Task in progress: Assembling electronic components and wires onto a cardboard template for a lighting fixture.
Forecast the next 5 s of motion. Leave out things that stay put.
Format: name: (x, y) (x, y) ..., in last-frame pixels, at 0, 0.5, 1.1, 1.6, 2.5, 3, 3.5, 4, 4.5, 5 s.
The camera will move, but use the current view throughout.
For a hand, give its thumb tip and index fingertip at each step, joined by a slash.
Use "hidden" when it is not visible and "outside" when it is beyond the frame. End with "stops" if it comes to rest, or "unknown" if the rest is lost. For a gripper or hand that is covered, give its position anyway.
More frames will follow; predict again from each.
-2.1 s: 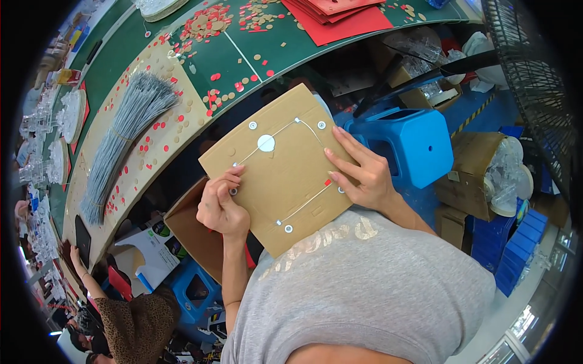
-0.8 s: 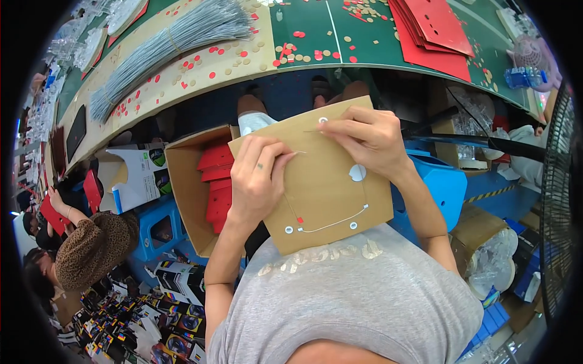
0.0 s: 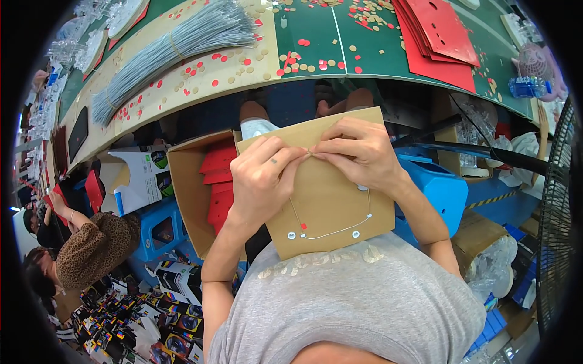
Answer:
lamp with cardboard backing: (319, 182) (326, 183) (338, 163) (328, 174) (352, 168) (377, 169) (371, 160) (363, 160) (356, 162) (355, 153)
thin silver tie wire: (339, 231) (337, 232) (347, 222) (335, 223) (354, 213) (387, 202) (382, 198) (378, 197) (372, 193) (365, 192)
left hand: (298, 153)/(299, 151) (298, 166)/(298, 152) (330, 158)/(321, 156) (286, 151)/(284, 133) (303, 141)/(297, 115) (335, 153)/(323, 111) (342, 138)/(323, 97) (339, 137)/(321, 94) (329, 130)/(317, 93) (318, 124)/(310, 95)
right hand: (321, 153)/(318, 147) (327, 149)/(324, 145) (323, 133)/(321, 132) (308, 148)/(312, 137) (322, 109)/(350, 125) (355, 131)/(357, 146) (350, 120)/(361, 139) (364, 132)/(368, 127) (340, 116)/(349, 98) (390, 144)/(386, 137)

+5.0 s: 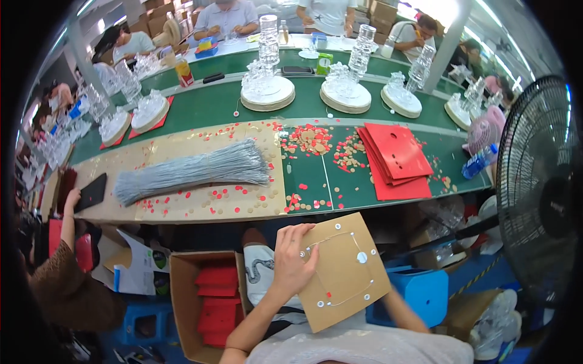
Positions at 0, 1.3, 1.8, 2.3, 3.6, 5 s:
lamp with cardboard backing: (341, 271) (194, 106) stops
lamp with round white base: (268, 89) (268, 89) (271, 85) (160, 164) (313, 254) (284, 283)
left hand: (314, 246)/(309, 225) (250, 211)/(246, 204) (246, 207)/(240, 199) (131, 192)/(170, 159) (259, 248)/(270, 232) (274, 314)/(271, 313)
right hand: (369, 258)/(365, 255) (191, 84)/(187, 82) (272, 17)/(285, 11) (395, 146)/(419, 122) (325, 304)/(317, 283) (310, 331)/(290, 309)

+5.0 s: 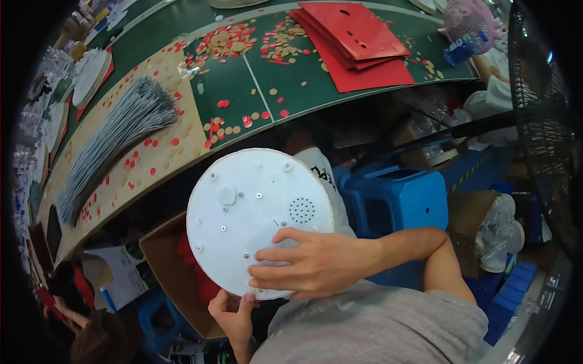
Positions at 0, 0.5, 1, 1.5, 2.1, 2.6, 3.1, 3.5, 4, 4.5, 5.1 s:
lamp with round white base: (260, 223) (264, 206) (281, 191) (243, 143) (256, 144) (265, 149) (267, 146) (267, 168) (277, 179) (289, 183) (274, 175)
red and brown cardboard template: (355, 30) (357, 28) (363, 86) (270, 218) (268, 224) (270, 230) (269, 226) (270, 239) (267, 236) (270, 234) (263, 232)
thin silver tie wire: hidden hidden hidden hidden hidden hidden hidden hidden hidden (174, 110) (259, 69)
left hand: (245, 286)/(244, 283) (244, 275)/(256, 287) (243, 273)/(266, 279) (231, 286)/(261, 286) (250, 274)/(259, 271) (263, 281)/(267, 274) (251, 274)/(249, 262) (231, 245)/(207, 211) (222, 228)/(195, 198) (278, 264)/(262, 228) (289, 268)/(254, 225)
right hand: (293, 300)/(256, 283) (341, 37)/(358, 32) (474, 103)/(467, 85) (342, 203)/(340, 159) (349, 204)/(340, 158) (338, 209)/(313, 183) (343, 215)/(317, 182) (332, 201)/(303, 181) (316, 210)/(294, 194) (179, 111)/(180, 97) (316, 64)/(314, 63)

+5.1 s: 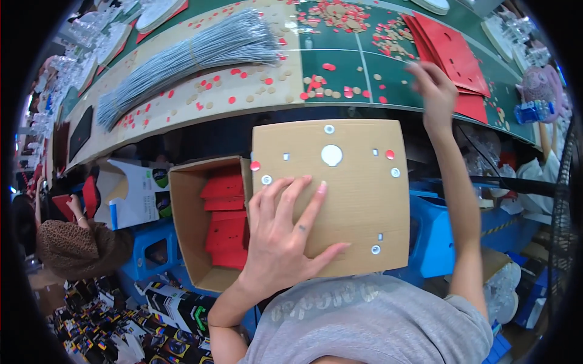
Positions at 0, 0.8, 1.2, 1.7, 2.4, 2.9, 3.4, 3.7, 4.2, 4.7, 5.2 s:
lamp with round white base: (332, 155) (340, 156) (337, 142) (334, 138) (333, 137) (329, 133) (325, 135) (325, 134) (328, 136) (348, 133) (356, 133)
red and brown cardboard template: (332, 197) (348, 203) (345, 194) (345, 187) (343, 182) (341, 179) (338, 180) (341, 176) (341, 177) (350, 183) (350, 181)
thin silver tie wire: (364, 52) (386, 157) (389, 230) (405, 222) (388, 224) (476, 206) (472, 207) (473, 200) (485, 205) (378, 215) (319, 222)
left hand: (338, 242)/(326, 187) (339, 280)/(370, 234) (331, 266)/(378, 232) (327, 262)/(377, 228) (330, 263)/(378, 231) (330, 261)/(371, 224) (327, 258)/(368, 226) (332, 258)/(368, 226) (356, 234)/(363, 213) (315, 223)/(311, 219) (323, 267)/(306, 233)
right hand: (418, 70)/(415, 68) (521, 290)/(524, 283) (410, 235)/(400, 224) (408, 237)/(396, 219) (409, 242)/(398, 220) (403, 236)/(394, 214) (407, 236)/(399, 214) (406, 235)/(397, 214) (391, 241)/(389, 218) (387, 257)/(396, 198) (349, 230)/(332, 217)

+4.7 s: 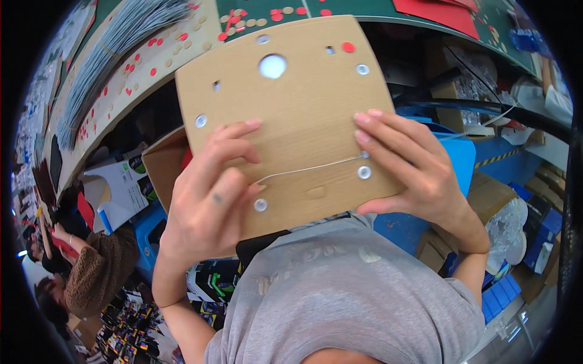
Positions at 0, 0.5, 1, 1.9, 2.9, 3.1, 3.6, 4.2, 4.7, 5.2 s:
lamp with round white base: (272, 66) (284, 62) (290, 65) (290, 60) (286, 60) (295, 60) (274, 58) (281, 62) (276, 69) (250, 82)
thin silver tie wire: (337, 163) (261, 185) (401, 143) (409, 135) (403, 131) (400, 139) (389, 129) (282, 186) (386, 146) (377, 143)
left hand: (258, 187)/(244, 186) (285, 233)/(248, 202) (292, 219)/(265, 181) (288, 219)/(267, 190) (287, 222)/(261, 190) (288, 224)/(264, 195) (290, 238)/(223, 185) (246, 205)/(234, 197) (233, 185)/(214, 180) (225, 167)/(216, 124)
right hand: (364, 212)/(362, 135) (304, 187)/(271, 177) (334, 196)/(285, 182) (332, 193)/(278, 180) (335, 192)/(286, 174) (330, 193)/(282, 177) (314, 192)/(280, 178) (319, 191)/(288, 180) (306, 207)/(274, 195) (474, 111)/(451, 89)

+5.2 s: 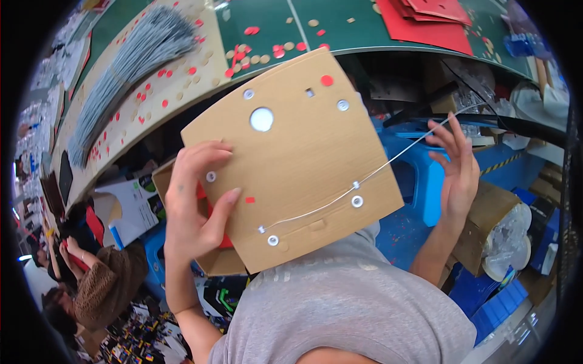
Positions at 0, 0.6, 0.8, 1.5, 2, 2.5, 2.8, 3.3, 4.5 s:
lamp with round white base: (261, 119) (262, 141) (269, 129) (274, 148) (274, 151) (275, 153) hidden hidden hidden
red and brown cardboard template: (291, 164) (298, 169) (303, 164) (299, 174) (301, 177) (299, 177) (297, 179) (297, 181) (304, 187)
thin silver tie wire: (378, 169) (403, 157) (394, 180) (390, 196) (389, 200) (387, 201) (389, 199) (391, 201) (389, 211)
left hand: (239, 196)/(231, 160) (306, 212)/(318, 168) (313, 197)/(326, 141) (320, 217)/(330, 146) (323, 217)/(323, 143) (323, 218)/(323, 145) (325, 217)/(328, 146) (328, 219)/(331, 147) (332, 214)/(327, 138)
right hand: (469, 136)/(449, 115) (469, 19)/outside (389, 93)/(374, 85) (386, 137)/(347, 117) (380, 139)/(347, 114) (380, 142)/(348, 118) (380, 140)/(348, 120) (383, 144)/(353, 125) (377, 157)/(356, 138)

